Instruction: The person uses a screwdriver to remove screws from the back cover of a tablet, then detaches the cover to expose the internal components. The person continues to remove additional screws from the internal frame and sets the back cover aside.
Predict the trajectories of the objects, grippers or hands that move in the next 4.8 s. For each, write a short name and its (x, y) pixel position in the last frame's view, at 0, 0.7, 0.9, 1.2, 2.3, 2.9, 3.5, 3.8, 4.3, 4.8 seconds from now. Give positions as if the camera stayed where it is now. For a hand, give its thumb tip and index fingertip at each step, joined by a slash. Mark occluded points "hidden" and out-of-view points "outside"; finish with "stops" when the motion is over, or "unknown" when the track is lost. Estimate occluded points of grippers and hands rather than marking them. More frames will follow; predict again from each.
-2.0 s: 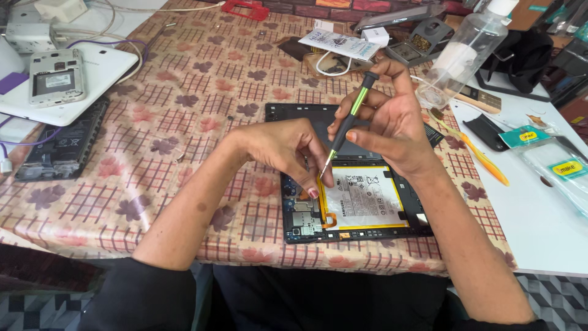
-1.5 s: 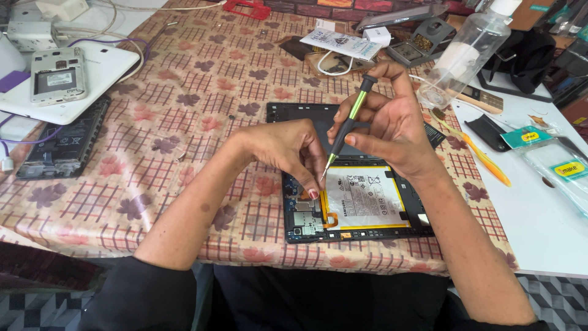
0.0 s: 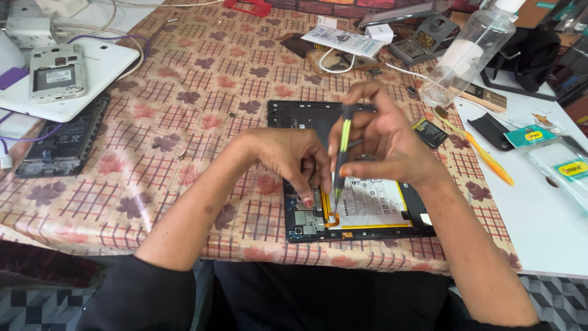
green and black screwdriver: (343, 156) (323, 178) (322, 179) (321, 179) (336, 189) (322, 202) (329, 185) (331, 201) (324, 184) (323, 196)
left hand: (308, 205)/(325, 193) (311, 224)/(314, 194) (310, 224)/(312, 195) (310, 224)/(313, 196) (310, 222)/(321, 202) (306, 226)/(332, 207) (308, 217)/(317, 195) (306, 227)/(339, 191) (308, 236)/(310, 218) (305, 237)/(301, 209)
right hand: (342, 171)/(347, 103) (330, 197)/(323, 137) (328, 196)/(321, 138) (328, 196)/(319, 138) (331, 210)/(344, 163) (334, 212)/(323, 180) (325, 210)/(334, 160) (329, 222)/(336, 184) (318, 208)/(324, 152) (330, 211)/(316, 165)

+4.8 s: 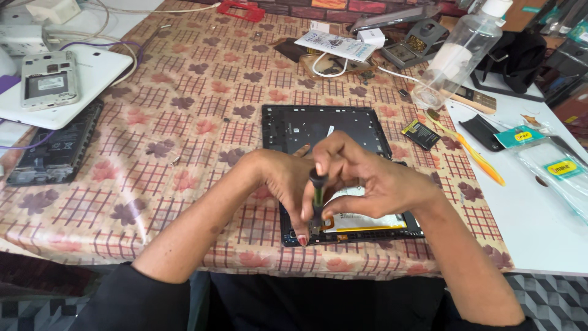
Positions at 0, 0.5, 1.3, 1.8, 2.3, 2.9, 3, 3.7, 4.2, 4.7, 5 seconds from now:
green and black screwdriver: (318, 200) (315, 191) (361, 116) (362, 113) (361, 115) (364, 108) (364, 108) (329, 150) (311, 170) stops
left hand: (301, 240)/(297, 212) (289, 227)/(318, 191) (302, 208)/(331, 138) (317, 148)/(328, 136) (319, 151)/(327, 145) (314, 148)/(321, 142) (315, 149)/(322, 143) (289, 226)/(339, 156) (288, 221)/(308, 169) (285, 219)/(303, 166) (285, 221)/(303, 168)
right hand: (325, 215)/(310, 169) (329, 205)/(321, 160) (362, 126)/(378, 79) (360, 121)/(381, 76) (360, 126)/(377, 79) (360, 114)/(387, 75) (360, 115)/(385, 75) (330, 157)/(351, 97) (309, 183)/(315, 128) stops

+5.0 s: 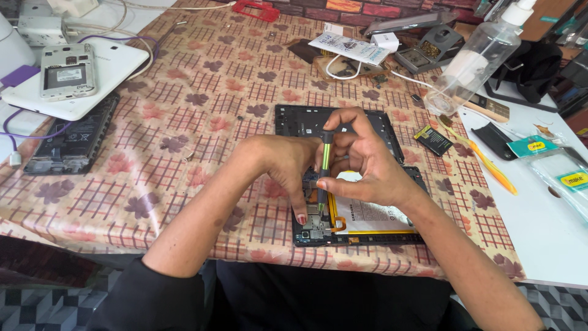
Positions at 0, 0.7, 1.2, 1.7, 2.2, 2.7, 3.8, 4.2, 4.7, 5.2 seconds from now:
green and black screwdriver: (324, 169) (328, 167) (333, 161) (333, 161) (339, 160) (339, 160) (327, 173) (323, 182) (332, 192) (337, 181)
left hand: (297, 221)/(315, 169) (301, 219)/(306, 183) (312, 218)/(324, 203) (311, 220)/(313, 204) (314, 218)/(318, 204) (314, 220)/(318, 207) (308, 213)/(314, 189) (308, 215)/(324, 194) (302, 209)/(316, 203) (305, 208)/(314, 197)
right hand: (323, 183)/(331, 130) (327, 180)/(335, 126) (331, 170)/(346, 116) (331, 171)/(345, 117) (338, 171)/(355, 114) (338, 170)/(356, 115) (328, 186)/(336, 132) (329, 199)/(333, 149) (332, 213)/(346, 172) (320, 199)/(351, 150)

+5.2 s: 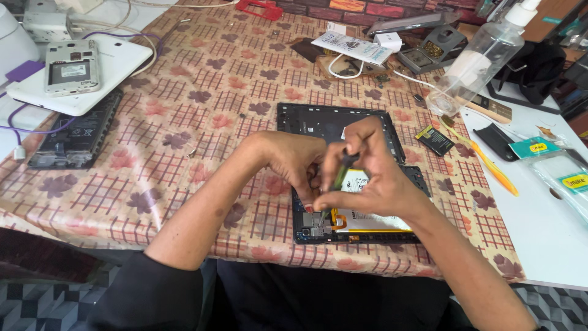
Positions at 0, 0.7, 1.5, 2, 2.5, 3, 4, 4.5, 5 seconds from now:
green and black screwdriver: (339, 178) (341, 179) (339, 147) (377, 108) (375, 108) (377, 110) (376, 112) (366, 140) (315, 181)
left hand: (306, 206)/(315, 196) (307, 203)/(314, 191) (317, 149)/(327, 142) (317, 145)/(341, 145) (317, 143)/(328, 141) (314, 137)/(321, 136) (289, 206)/(346, 129) (290, 223)/(348, 148) (293, 219)/(334, 182)
right hand: (321, 197)/(353, 148) (333, 199)/(343, 160) (333, 159)/(356, 108) (363, 107)/(403, 80) (359, 109)/(398, 81) (365, 111)/(400, 81) (364, 114)/(396, 83) (358, 140)/(400, 93) (305, 193)/(329, 138)

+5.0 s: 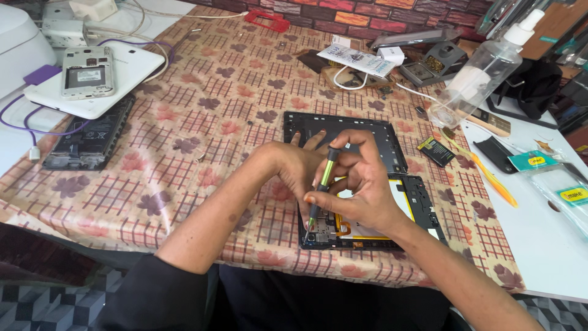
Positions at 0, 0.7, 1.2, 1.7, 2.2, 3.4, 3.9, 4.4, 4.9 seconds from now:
green and black screwdriver: (322, 187) (322, 186) (355, 146) (356, 144) (360, 144) (351, 154) (350, 155) (350, 154) (353, 159)
left hand: (298, 224)/(338, 189) (298, 225)/(340, 187) (314, 178)/(333, 174) (322, 198)/(329, 195) (318, 196)/(330, 194) (311, 198)/(328, 196) (313, 198)/(327, 194) (313, 200)/(328, 198) (317, 199)/(333, 194)
right hand: (312, 198)/(336, 145) (312, 198)/(335, 145) (352, 156)/(380, 107) (354, 149)/(384, 103) (356, 151)/(387, 105) (346, 162)/(376, 119) (345, 163)/(375, 121) (345, 164)/(376, 121) (349, 166)/(376, 114)

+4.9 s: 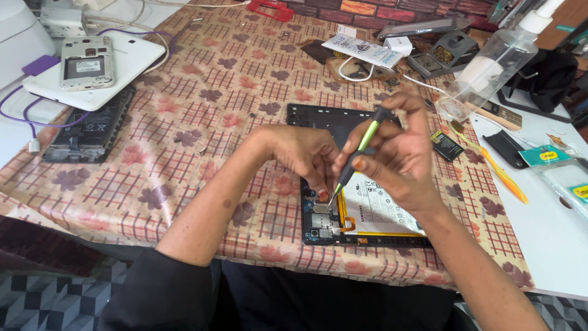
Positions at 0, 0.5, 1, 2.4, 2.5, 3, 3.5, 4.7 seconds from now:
green and black screwdriver: (358, 153) (321, 183) (319, 184) (322, 184) (322, 184) (325, 195) (322, 199) (323, 201)
left hand: (320, 194)/(336, 189) (303, 202)/(346, 183) (301, 205)/(332, 185) (304, 204)/(333, 185) (307, 204)/(335, 186) (332, 166)/(336, 156) (327, 167)/(329, 154) (325, 167)/(328, 155)
right hand: (353, 160)/(383, 106) (320, 196)/(335, 141) (319, 196)/(331, 144) (321, 196)/(335, 144) (319, 197)/(334, 146) (313, 219)/(338, 169) (324, 212)/(341, 173) (322, 226)/(339, 181)

